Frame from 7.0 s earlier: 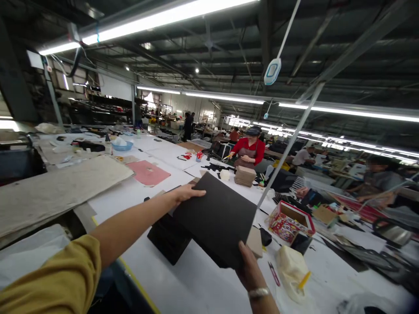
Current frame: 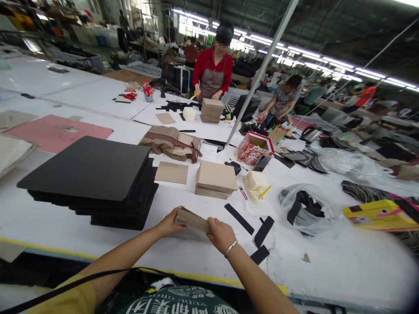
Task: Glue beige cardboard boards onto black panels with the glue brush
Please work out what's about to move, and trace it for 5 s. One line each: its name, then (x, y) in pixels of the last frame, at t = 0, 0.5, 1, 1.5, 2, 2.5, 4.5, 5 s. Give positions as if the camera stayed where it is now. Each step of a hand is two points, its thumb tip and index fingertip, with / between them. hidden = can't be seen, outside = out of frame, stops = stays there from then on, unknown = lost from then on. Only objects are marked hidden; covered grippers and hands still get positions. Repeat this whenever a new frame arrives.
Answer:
bunch of beige cardboard boards: (194, 222) (198, 226) (211, 226) (209, 228) (212, 227) (205, 224) (200, 213) (219, 177)
bunch of beige cardboard boards: (216, 176) (216, 176) (216, 176) (216, 176) (216, 176) (216, 176) hidden (262, 151)
left hand: (184, 227)/(184, 207) (189, 227)/(188, 213) (202, 229)/(201, 214) (202, 230)/(200, 216) (192, 221)/(196, 218) (194, 225)/(194, 219) (188, 207)/(191, 205) (217, 171)/(213, 167)
right hand: (208, 235)/(209, 223) (210, 233)/(212, 222) (218, 237)/(221, 225) (210, 243)/(212, 234) (215, 237)/(213, 231) (225, 232)/(223, 226) unknown

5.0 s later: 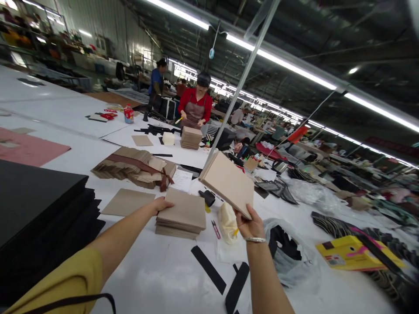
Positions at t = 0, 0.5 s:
bunch of beige cardboard boards: (181, 212) (180, 226)
bunch of beige cardboard boards: (227, 183) (183, 205)
left hand: (178, 205)/(176, 199) (156, 197)/(160, 203)
right hand: (246, 204)/(246, 201) (198, 210)/(200, 216)

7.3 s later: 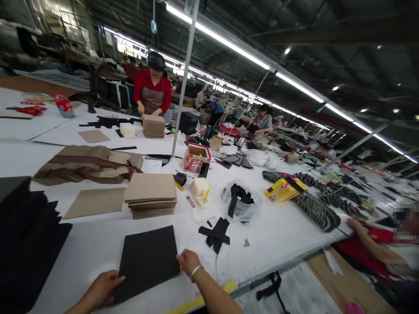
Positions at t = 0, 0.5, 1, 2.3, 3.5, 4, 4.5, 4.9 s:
black panel: (148, 261) (154, 259) (155, 256) stops
yellow glue brush: (206, 196) (207, 191) (216, 199) (170, 170) (178, 165) (192, 185) (182, 197) (181, 213)
single beige cardboard board: (151, 187) (151, 187) (151, 187) (151, 187) (151, 187) (153, 186) (146, 180) (147, 203)
left hand: (128, 274)/(114, 283) (136, 270)/(125, 280) unknown
right hand: (186, 235)/(188, 232) (205, 194)/(207, 196) (214, 199)/(212, 200) (166, 170)/(168, 172) (175, 167)/(175, 168) (188, 187)/(186, 186) (178, 195)/(180, 197) (172, 211)/(178, 210)

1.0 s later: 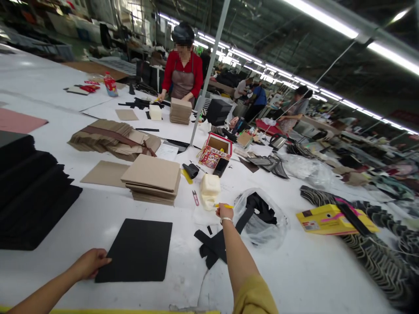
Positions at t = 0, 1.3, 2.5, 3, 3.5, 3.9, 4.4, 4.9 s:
yellow glue brush: (221, 206) (161, 157) (180, 154) (181, 182) (165, 195) (158, 214) (168, 246) (164, 237)
single beige cardboard board: (153, 172) (153, 172) (153, 172) (152, 173) (137, 163) (131, 190) (138, 249) (139, 243)
right hand: (220, 204)/(218, 205) (160, 157)/(163, 159) (179, 156)/(179, 157) (181, 183)/(181, 181) (167, 190)/(170, 192) (156, 207)/(164, 208) (169, 242)/(172, 244) (166, 237)/(167, 239)

